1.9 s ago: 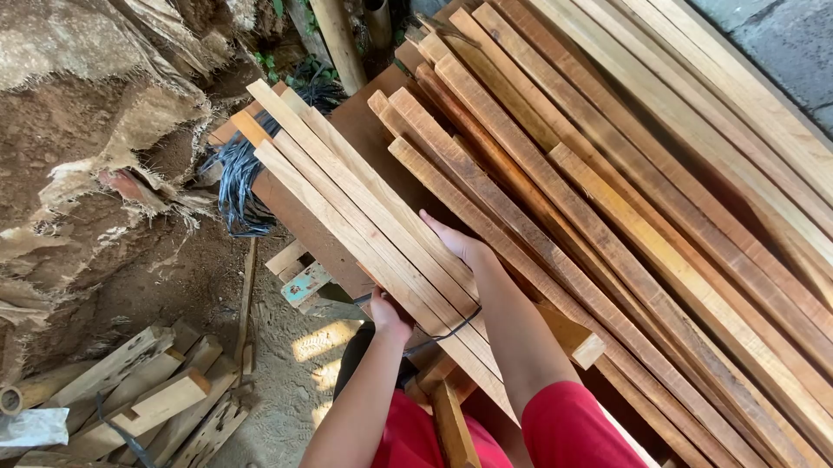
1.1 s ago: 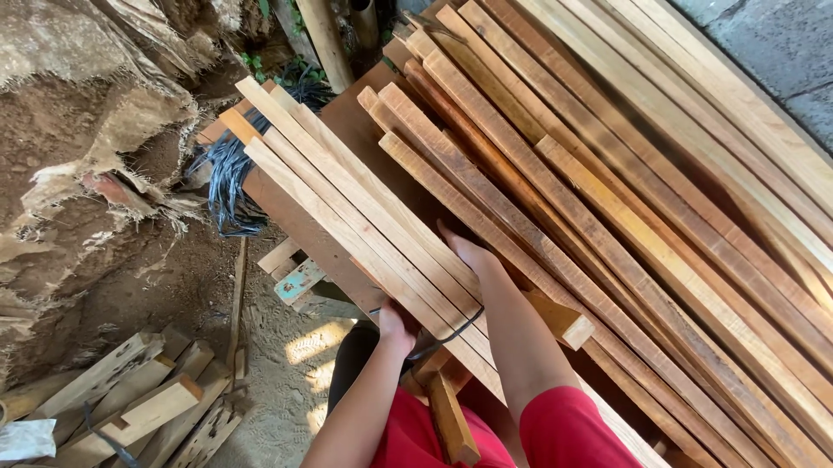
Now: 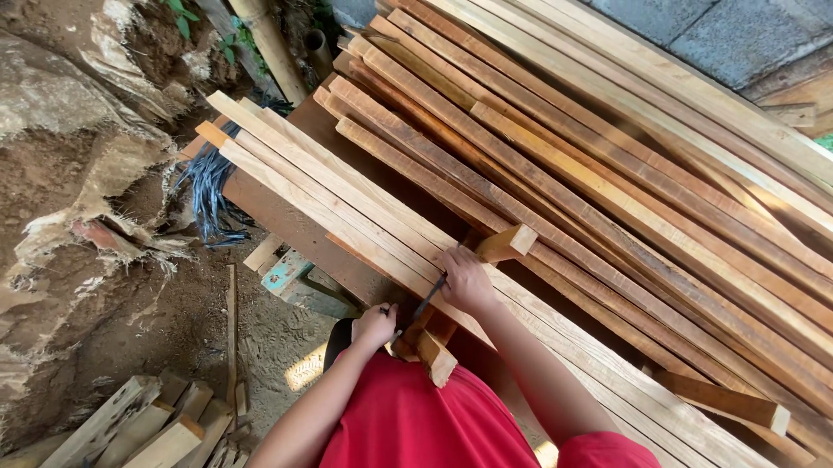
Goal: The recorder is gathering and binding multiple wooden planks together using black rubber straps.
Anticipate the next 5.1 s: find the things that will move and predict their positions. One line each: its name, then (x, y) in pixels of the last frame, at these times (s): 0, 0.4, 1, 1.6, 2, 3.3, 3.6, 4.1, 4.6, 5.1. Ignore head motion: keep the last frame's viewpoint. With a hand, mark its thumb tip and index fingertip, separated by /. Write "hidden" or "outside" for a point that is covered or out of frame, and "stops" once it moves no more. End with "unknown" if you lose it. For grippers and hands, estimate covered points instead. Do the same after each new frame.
black rubber strap: (427, 299) (412, 286) (389, 264) (448, 231) (430, 190) (431, 178) (410, 198) (415, 218) (447, 183) (429, 190)
left hand: (399, 305)/(395, 317) (383, 328)/(381, 339) (433, 271)/(439, 249) (415, 256)/(430, 265) (414, 264)/(425, 280) (460, 230)/(452, 230) (432, 254)/(429, 242) (433, 272)/(429, 272) (407, 307)/(410, 303) (456, 221)/(454, 221)
right hand: (434, 273)/(440, 264) (429, 245)/(434, 250) (395, 283)/(392, 280) (437, 259)/(437, 246) (446, 232)/(444, 228) (438, 251)/(444, 257) (435, 250)/(446, 258) (434, 246)/(451, 259) (447, 220)/(445, 211) (448, 238)/(452, 247)

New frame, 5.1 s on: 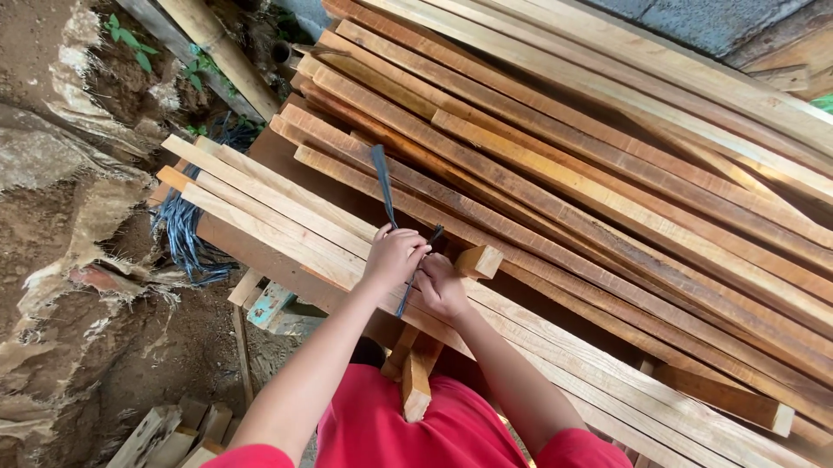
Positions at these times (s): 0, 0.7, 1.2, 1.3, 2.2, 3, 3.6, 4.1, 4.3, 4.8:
black rubber strap: (393, 221) (413, 278) (411, 261) (411, 261) (410, 261) (406, 270) (408, 273) (411, 278) (414, 273) (417, 268)
left hand: (426, 249)/(425, 249) (398, 290)/(396, 292) (410, 267)/(412, 269) (410, 267)/(412, 268) (408, 266)/(410, 268) (412, 268)/(411, 272) (414, 268)/(412, 270) (412, 268)/(412, 271) (413, 264)/(412, 271) (417, 261)/(412, 271)
right hand: (415, 271)/(423, 279) (422, 255)/(420, 260) (417, 255)/(426, 247) (414, 262)/(415, 253) (417, 259)/(410, 257) (419, 271)/(416, 270) (415, 273)/(416, 270) (421, 265)/(413, 257) (422, 255)/(417, 257) (432, 238)/(420, 248)

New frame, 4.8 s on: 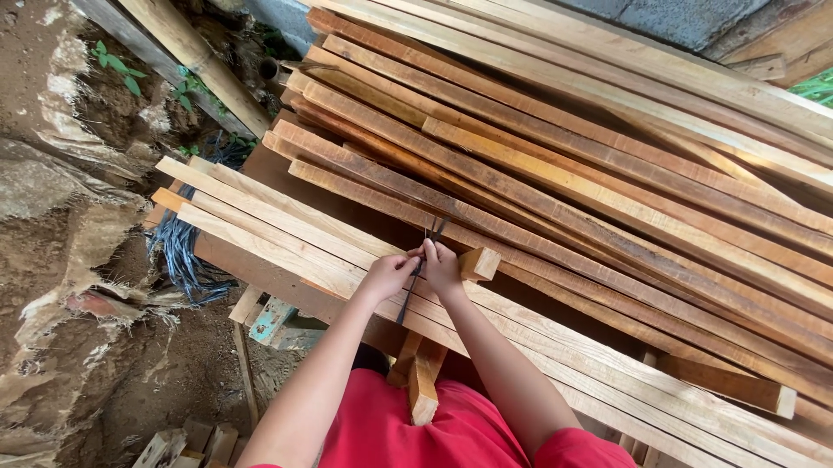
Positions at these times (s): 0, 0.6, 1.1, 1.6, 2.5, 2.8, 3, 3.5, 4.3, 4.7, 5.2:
black rubber strap: (418, 270) (415, 250) (417, 258) (394, 298) (402, 320) (405, 326) (416, 266) (399, 309) (408, 292) (411, 283) (414, 278)
left hand: (417, 263)/(414, 274) (409, 266)/(412, 284) (414, 259)/(425, 273) (404, 243)/(408, 262) (413, 267)/(414, 283) (416, 271)/(416, 287) (412, 272)/(414, 289) (413, 262)/(416, 275) (414, 262)/(405, 269) (425, 259)/(405, 266) (425, 259)/(406, 267)
right hand: (431, 239)/(420, 250) (421, 229)/(422, 239) (421, 228)/(420, 238) (417, 260)/(423, 259) (422, 249)/(423, 254) (428, 248)/(431, 252) (424, 245)/(429, 251) (426, 235)/(427, 241) (423, 243)/(421, 259) (426, 245)/(423, 247) (429, 235)/(419, 242)

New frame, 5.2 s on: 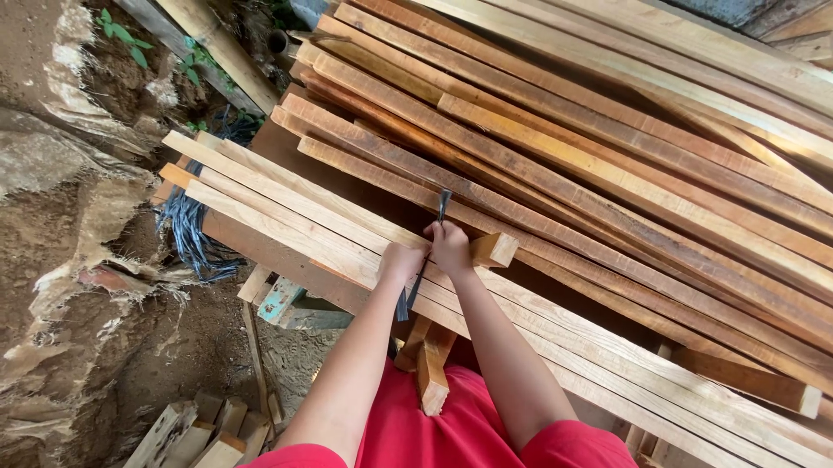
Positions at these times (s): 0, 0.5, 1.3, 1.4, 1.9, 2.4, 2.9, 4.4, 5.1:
black rubber strap: (422, 270) (421, 272) (420, 259) (425, 246) (422, 255) (426, 245) (430, 235) stops
left hand: (433, 252)/(414, 259) (435, 250)/(412, 255) (420, 251)/(418, 263) (422, 252)/(422, 265) (404, 253)/(411, 262) (424, 186)/(419, 192) (430, 180)/(425, 190) (416, 226)/(423, 228) (423, 256)/(429, 268)
right hand: (438, 225)/(426, 233) (438, 242)/(432, 240) (432, 228)/(430, 231) (433, 226)/(432, 228) (429, 223)/(422, 226) (430, 226)/(425, 231) (433, 226)/(423, 232) (423, 226)/(432, 226) (434, 222)/(431, 231)

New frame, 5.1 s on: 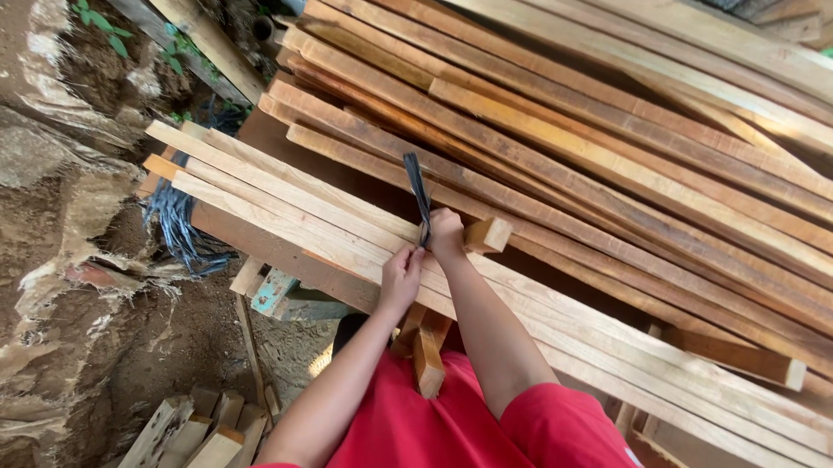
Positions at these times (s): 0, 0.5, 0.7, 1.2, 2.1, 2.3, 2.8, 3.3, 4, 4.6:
black rubber strap: (423, 231) (419, 230) (419, 232) (416, 233) (431, 231) (435, 224) (431, 230) (429, 227) (430, 232) (419, 261)
left hand: (423, 249)/(428, 261) (412, 242)/(420, 252) (412, 242)/(420, 252) (415, 245)/(423, 254) (445, 201)/(449, 207) (427, 233)/(438, 226) (419, 233)/(421, 231) (424, 230)/(424, 231) (425, 231)/(425, 233) (428, 205)/(422, 218)
right hand: (431, 216)/(429, 224) (435, 227)/(425, 229) (434, 226)/(428, 226) (429, 222)/(425, 223) (431, 228)/(426, 231) (435, 224)/(426, 232) (431, 224)/(427, 226) (433, 232)/(429, 220) (429, 241)/(436, 237) (432, 244)/(438, 242)

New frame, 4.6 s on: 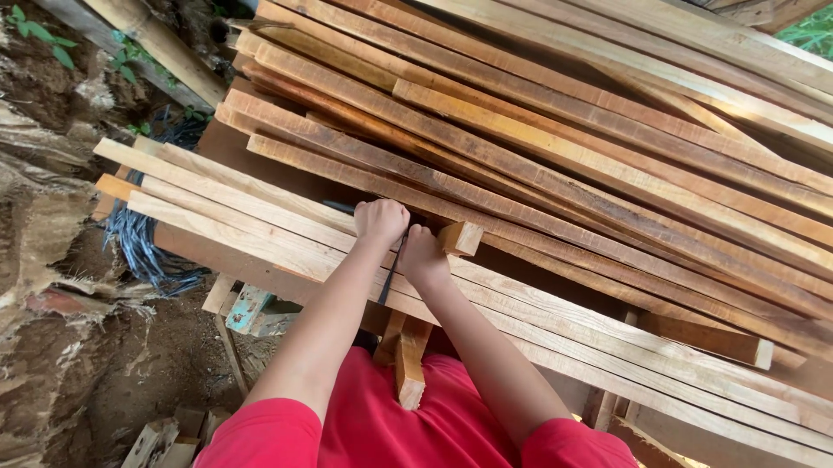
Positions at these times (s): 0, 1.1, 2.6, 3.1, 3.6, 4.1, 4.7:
black rubber strap: (394, 264) (392, 250) (401, 233) (404, 230) (404, 234) (404, 237) (400, 232)
left hand: (400, 207)/(395, 220) (378, 207)/(376, 202) (392, 256)/(408, 236) (397, 256)/(412, 235) (411, 248)/(413, 242) (414, 247)/(414, 241) (408, 252)/(410, 226)
right hand: (406, 246)/(413, 244) (398, 227)/(400, 224) (415, 248)/(414, 247) (417, 248)/(411, 257) (425, 247)/(415, 250) (431, 249)/(420, 253) (399, 276)/(420, 247)

